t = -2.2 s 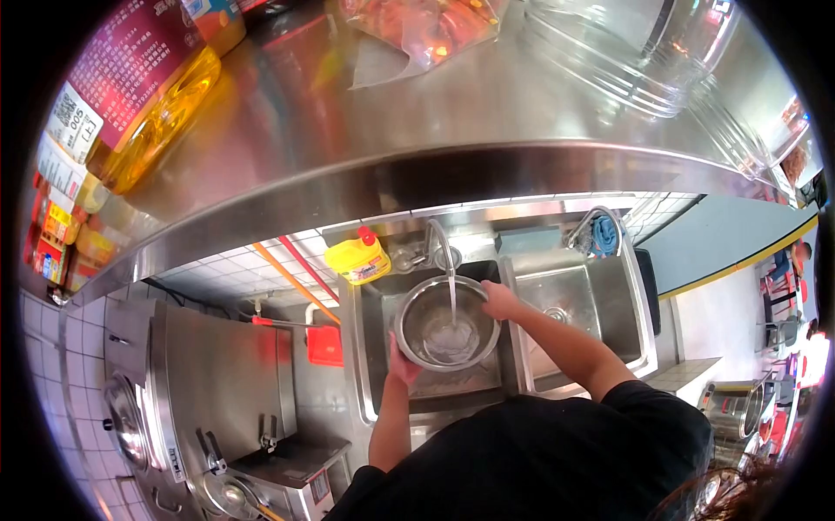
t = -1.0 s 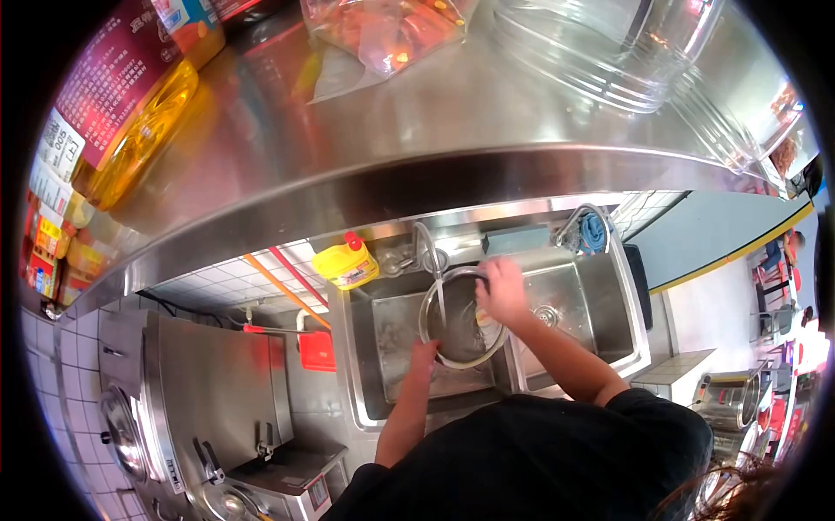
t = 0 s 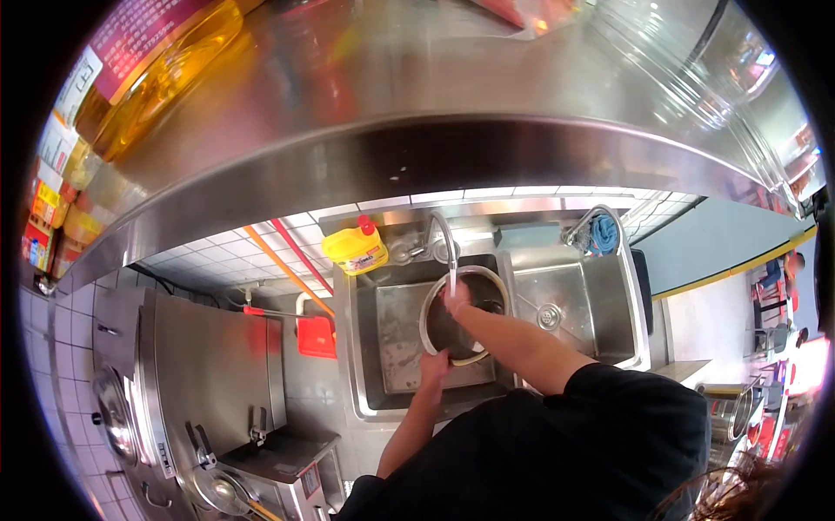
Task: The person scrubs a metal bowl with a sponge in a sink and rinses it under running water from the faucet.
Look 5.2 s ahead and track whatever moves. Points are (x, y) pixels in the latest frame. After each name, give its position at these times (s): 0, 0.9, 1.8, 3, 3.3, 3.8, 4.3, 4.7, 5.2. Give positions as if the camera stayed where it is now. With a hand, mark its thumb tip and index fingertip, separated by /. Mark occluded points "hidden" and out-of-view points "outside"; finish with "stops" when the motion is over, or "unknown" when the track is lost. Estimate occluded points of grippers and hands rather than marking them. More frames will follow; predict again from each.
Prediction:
stainless steel bowl: (465, 315) (450, 332) (448, 329) (485, 327) (491, 323) (496, 305) (493, 298) (493, 299) (478, 309)
left hand: (446, 350)/(444, 345) (412, 347)/(403, 337) (466, 301)/(467, 288) (455, 289)/(453, 286) (458, 293)/(462, 293) (447, 294)/(458, 299) (437, 285)/(455, 284) (456, 303)/(457, 299) (442, 313)/(439, 296)
right hand: (440, 278)/(433, 289) (465, 306)/(470, 296) (484, 323)/(485, 322) (520, 344)/(518, 344) (524, 343)/(522, 342) (522, 331)/(521, 327) (522, 326)/(521, 319) (521, 328)/(521, 322) (502, 340)/(502, 336)

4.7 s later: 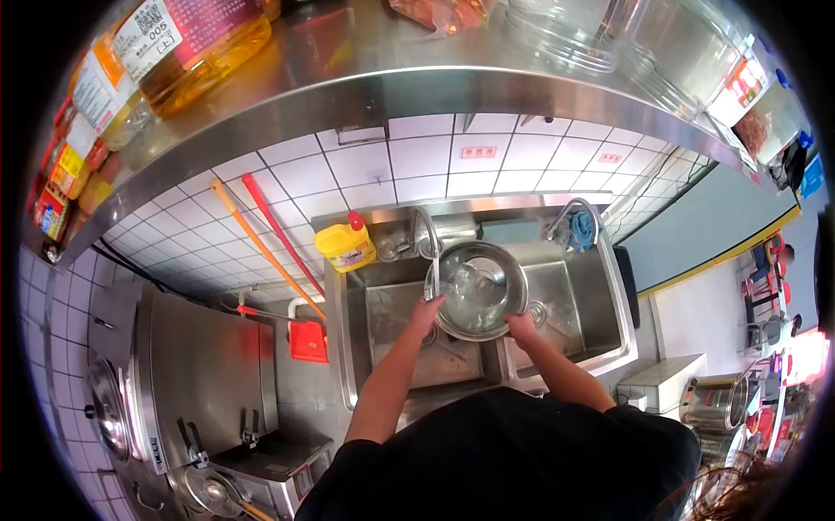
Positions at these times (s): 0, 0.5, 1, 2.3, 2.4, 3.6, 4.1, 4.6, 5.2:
stainless steel bowl: (476, 290) (462, 301) (459, 309) (450, 325) (449, 321) (446, 320) (447, 314) (459, 315) (456, 324)
left hand: (441, 295)/(443, 292) (427, 303)/(424, 287) (410, 320)/(413, 319) (457, 297)/(459, 303) (470, 297)/(476, 300) (463, 300)/(457, 291) (437, 308)/(432, 304) (443, 341)/(450, 331) (455, 351)/(454, 350)
right hand: (504, 317)/(504, 312) (487, 331)/(487, 327) (498, 313)/(495, 315) (488, 326)/(495, 327) (488, 322)/(493, 326) (483, 326)/(489, 330) (482, 325)/(484, 333) (491, 327)/(492, 330) (492, 334)/(492, 340)

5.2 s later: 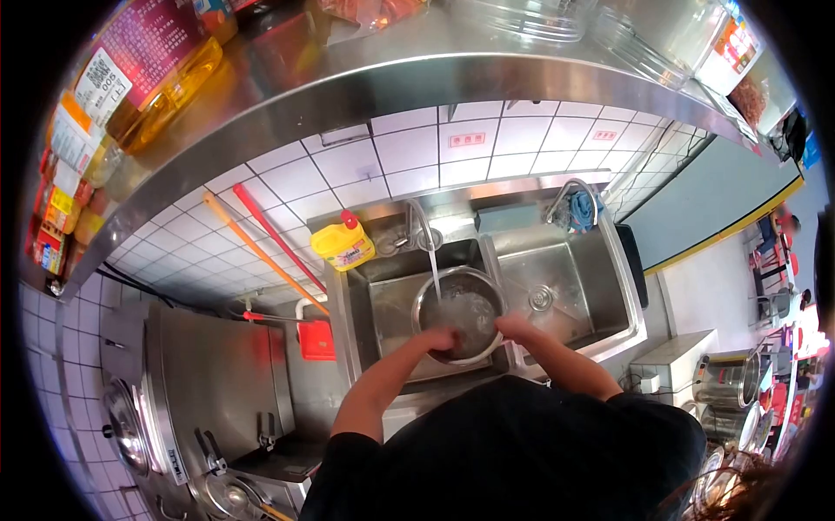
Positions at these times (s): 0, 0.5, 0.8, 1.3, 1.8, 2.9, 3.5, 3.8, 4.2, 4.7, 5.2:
stainless steel bowl: (459, 315) (461, 314) (463, 310) (435, 317) (417, 296) (411, 310) (416, 299) (448, 292) (432, 301) (423, 297) (441, 317)
left hand: (459, 342)/(459, 341) (462, 297)/(463, 290) (451, 299)/(453, 289) (388, 310)/(404, 310) (388, 318)/(403, 307) (396, 341)/(396, 337) (419, 306)/(419, 302) (434, 300)/(435, 298) (401, 319)/(405, 316) (385, 323)/(400, 312) (390, 311)/(413, 319)
right hand: (496, 323)/(496, 329) (500, 319)/(501, 320) (500, 321)/(499, 325) (472, 314)/(474, 319) (442, 277)/(439, 263) (426, 267)/(429, 278) (440, 280)/(443, 279) (493, 294)/(490, 293) (493, 297)/(481, 314) (470, 279)/(452, 285) (448, 292)/(452, 303)

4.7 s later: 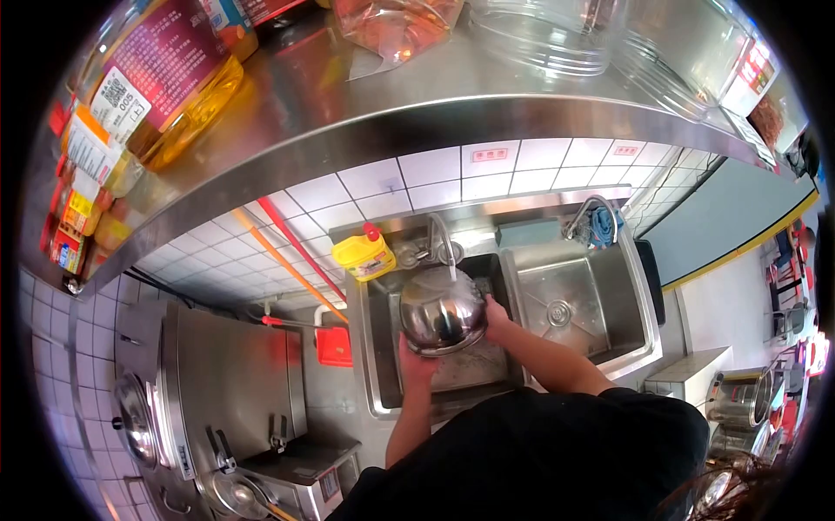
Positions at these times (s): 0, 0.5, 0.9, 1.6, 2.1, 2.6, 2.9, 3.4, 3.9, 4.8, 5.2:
stainless steel bowl: (442, 310) (459, 331) (465, 326) (467, 311) (469, 306) (500, 290) (541, 260) (534, 259) (531, 269) (485, 300) (456, 307)
left hand: (403, 334)/(419, 324) (409, 323)/(432, 331) (422, 319)/(427, 320) (434, 331)/(425, 323) (421, 317)/(426, 317) (421, 308)/(426, 308) (443, 319)/(450, 322) (454, 301)/(462, 303) (460, 295)/(469, 298) (451, 305)/(454, 304) (430, 322)/(432, 323)
right hand: (489, 294)/(471, 299) (467, 307)/(470, 318) (465, 342)/(479, 338) (498, 309)/(505, 306) (507, 310)/(508, 315) (541, 297)/(544, 296) (582, 267)/(583, 257) (576, 271)/(582, 243) (572, 284)/(574, 254) (522, 310)/(527, 308) (492, 297)/(495, 284)

